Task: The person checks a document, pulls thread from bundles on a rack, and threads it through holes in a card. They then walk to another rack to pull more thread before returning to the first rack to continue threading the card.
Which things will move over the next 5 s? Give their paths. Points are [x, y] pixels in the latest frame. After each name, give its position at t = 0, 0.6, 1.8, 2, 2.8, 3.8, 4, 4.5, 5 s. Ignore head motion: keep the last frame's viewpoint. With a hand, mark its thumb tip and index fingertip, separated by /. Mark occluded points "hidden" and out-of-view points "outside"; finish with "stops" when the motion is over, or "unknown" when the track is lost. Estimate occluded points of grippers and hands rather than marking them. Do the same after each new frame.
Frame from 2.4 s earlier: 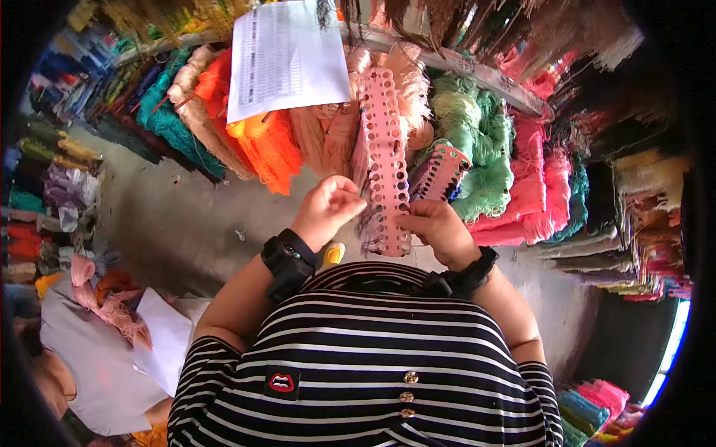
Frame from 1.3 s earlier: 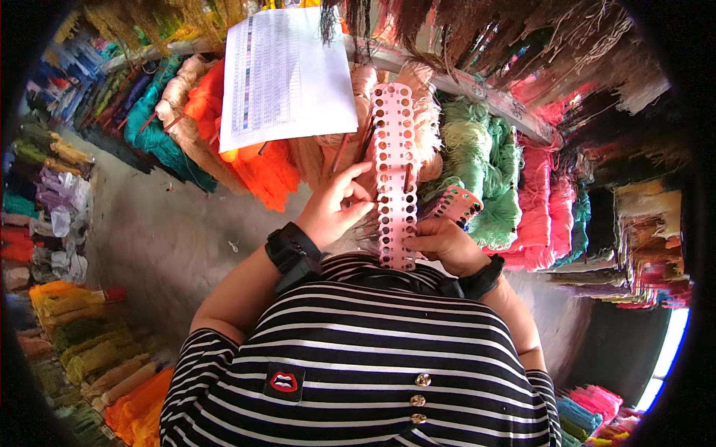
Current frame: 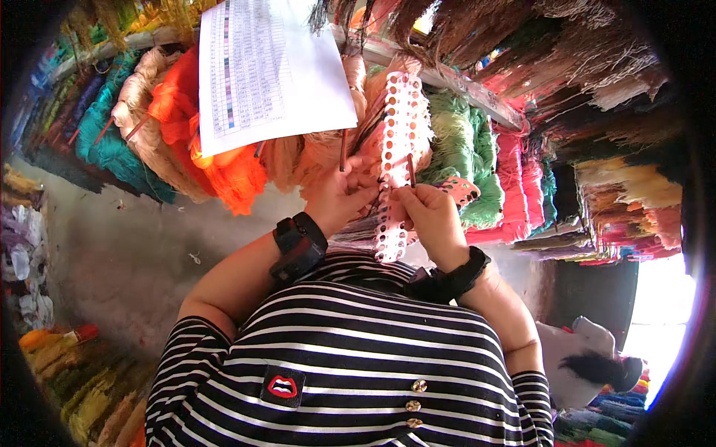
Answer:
dark thread strand: hidden hidden hidden hidden hidden [310, 187] [271, 188] [263, 203] [240, 230]
left hand: [374, 192]/[374, 165] [378, 190]/[378, 159] [371, 189]/[370, 169] [372, 191]/[369, 170] [394, 215]/[407, 181] [238, 181]/[252, 181] [190, 183]/[217, 180] [186, 187]/[204, 198] [163, 229]/[179, 236]
right hand: [401, 190]/[392, 201] [391, 189]/[394, 203] [397, 202]/[400, 197] [392, 200]/[395, 192] [417, 214]/[417, 209] [394, 194]/[393, 201] [394, 193]/[395, 202] [393, 194]/[396, 203] [396, 201]/[399, 211]

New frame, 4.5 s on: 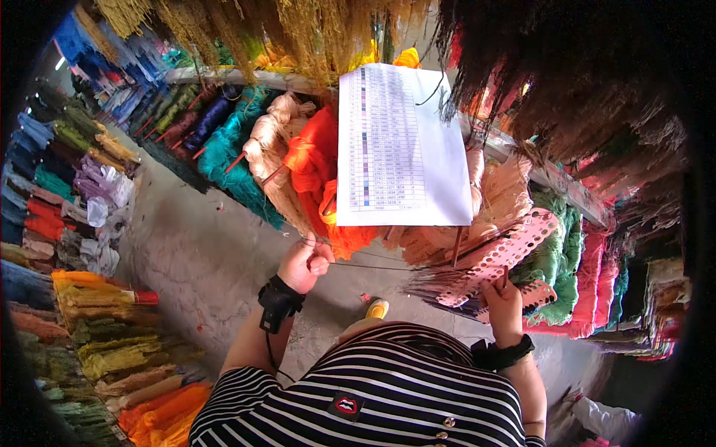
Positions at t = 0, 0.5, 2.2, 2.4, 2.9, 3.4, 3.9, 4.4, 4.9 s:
white printed color chart: [402, 146] [402, 146] [258, 273] [229, 300] [144, 301] [109, 296] [89, 254] [81, 175] [103, 117]
pink perforated card with brown and mauve threads: [500, 257] [499, 255] [503, 325] [452, 340] [199, 259] [117, 188] [87, 167] [109, 135] [127, 101]
pink perforated card with purple and navy threads: [534, 296] [534, 296] [528, 322] [476, 335] [179, 244] [102, 179] [78, 161] [103, 126] [123, 93]
dark thread strand: [375, 267] [341, 274] hidden hidden hidden hidden hidden hidden hidden
left hand: [308, 235]/[323, 249] [268, 252]/[281, 262] [220, 294]/[221, 284] [204, 312]/[204, 304] [137, 320]/[138, 316] [104, 313]/[106, 312] [84, 265]/[85, 266] [76, 185]/[77, 185] [97, 125]/[98, 123]
right hand: [485, 282]/[486, 290] [486, 288]/[487, 298] [506, 349]/[507, 352] [473, 356]/[476, 353] [212, 275]/[219, 277] [118, 186]/[121, 189] [88, 164]/[89, 167] [110, 131]/[110, 133] [128, 100]/[128, 101]

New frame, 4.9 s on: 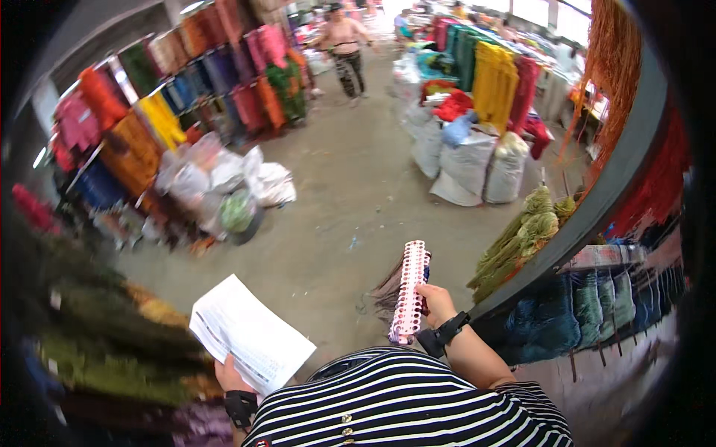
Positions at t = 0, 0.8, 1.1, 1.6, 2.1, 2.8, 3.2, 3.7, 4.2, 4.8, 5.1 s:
white printed color chart: [249, 336] [377, 153] [440, 131] [532, 142] [555, 140] [547, 131] [538, 126] [526, 116] [526, 111] stops
pink perforated card with brown and mauve threads: [409, 291] [466, 138] [515, 144] [586, 162] [604, 139] [588, 111] [570, 92] [539, 68] [512, 57] [504, 59] [503, 58]
pink perforated card with purple and navy threads: [426, 275] [481, 142] [530, 158] [597, 182] [595, 146] [590, 116] [569, 92] [537, 65] [508, 54] [501, 60] [509, 57]
left hand: [228, 360]/[223, 350] [355, 150]/[357, 148] [427, 124]/[427, 124] [521, 133]/[523, 134] [545, 133]/[545, 133] [543, 129]/[541, 129] [538, 128]/[535, 128] [528, 118]/[525, 118] [535, 114]/[531, 113] [534, 106]/[530, 107] [536, 107]/[532, 109]
right hand: [417, 288]/[411, 290] [473, 152]/[471, 153] [521, 158]/[519, 159] [592, 173]/[590, 174] [608, 149]/[607, 149] [592, 121]/[591, 122] [572, 99]/[571, 100] [539, 73]/[538, 74] [508, 61]/[507, 62] [503, 65]/[501, 65] [509, 62]/[507, 61]

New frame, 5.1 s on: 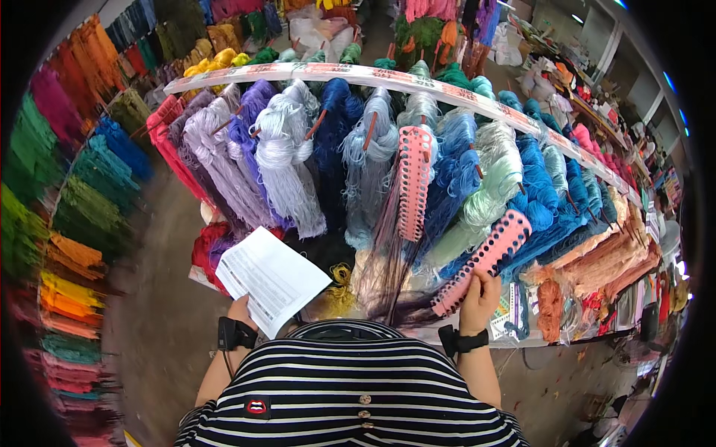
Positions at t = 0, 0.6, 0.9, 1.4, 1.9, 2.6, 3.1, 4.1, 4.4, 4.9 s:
white printed color chart: [271, 279] [276, 284] [285, 283] [281, 272] [283, 271] [279, 276] [285, 278] [259, 255] stops
pink perforated card with purple and navy threads: [482, 263] [461, 209] [461, 208] [464, 204] [461, 189] stops
left hand: [250, 294]/[259, 288] [251, 297]/[256, 289] [259, 292]/[261, 287] [255, 281]/[256, 274] [254, 277]/[257, 272] [255, 277]/[255, 275] [258, 284]/[258, 279] [223, 208]/[229, 205] [233, 210]/[239, 206] [292, 203]/[299, 200]
right hand: [475, 277]/[476, 270] [466, 220]/[479, 208] [475, 212]/[488, 201] [484, 210]/[494, 205] [487, 218]/[506, 213] [391, 270]/[395, 263] [371, 261]/[373, 256] [284, 210]/[286, 207] [338, 167]/[355, 158] [335, 174]/[333, 173]

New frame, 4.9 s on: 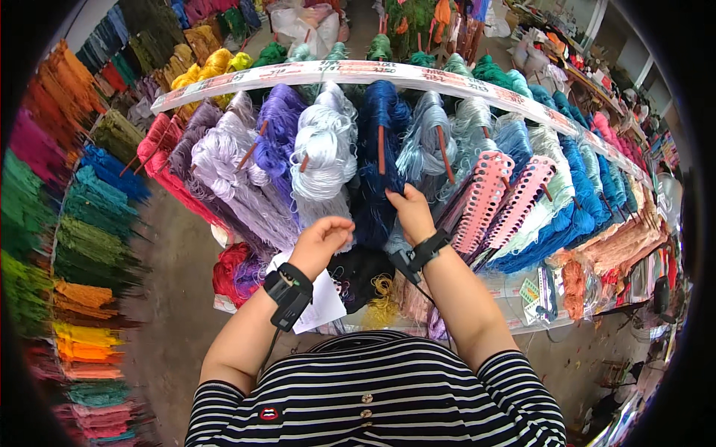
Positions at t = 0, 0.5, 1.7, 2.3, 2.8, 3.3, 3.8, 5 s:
navy blue thread skein: [380, 160] [379, 152] [389, 171] [395, 181] [378, 177] [373, 189] [365, 204] [365, 193]
left hand: [346, 233]/[351, 226] [373, 181]/[367, 165] [377, 208]/[370, 195] [393, 206]/[403, 207] [389, 207]/[394, 205] [410, 206]/[400, 196] [402, 204]/[391, 197] [415, 204]/[390, 191]
right hand: [387, 191]/[383, 189] [379, 245]/[376, 220] [404, 239]/[411, 227] [426, 238]/[424, 235] [414, 230]/[409, 237] [453, 219]/[442, 223] [451, 239]/[438, 239] [538, 366]/[539, 368]

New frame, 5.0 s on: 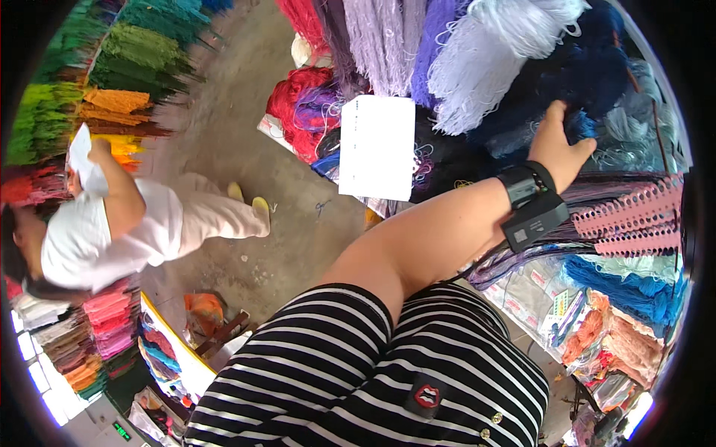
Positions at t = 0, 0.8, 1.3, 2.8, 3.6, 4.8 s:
navy blue thread skein: [571, 84] [653, 162] stops
blue thread strand: hidden [593, 318] [638, 338] [628, 307] [600, 363] [588, 300]
left hand: [589, 144]/[566, 107] [585, 303]/[576, 305] [599, 248]/[590, 256] [522, 198]/[514, 202] [486, 195]/[490, 183] [594, 303]/[585, 301]
right hand: [520, 381]/[519, 383] [600, 337]/[593, 333] unknown

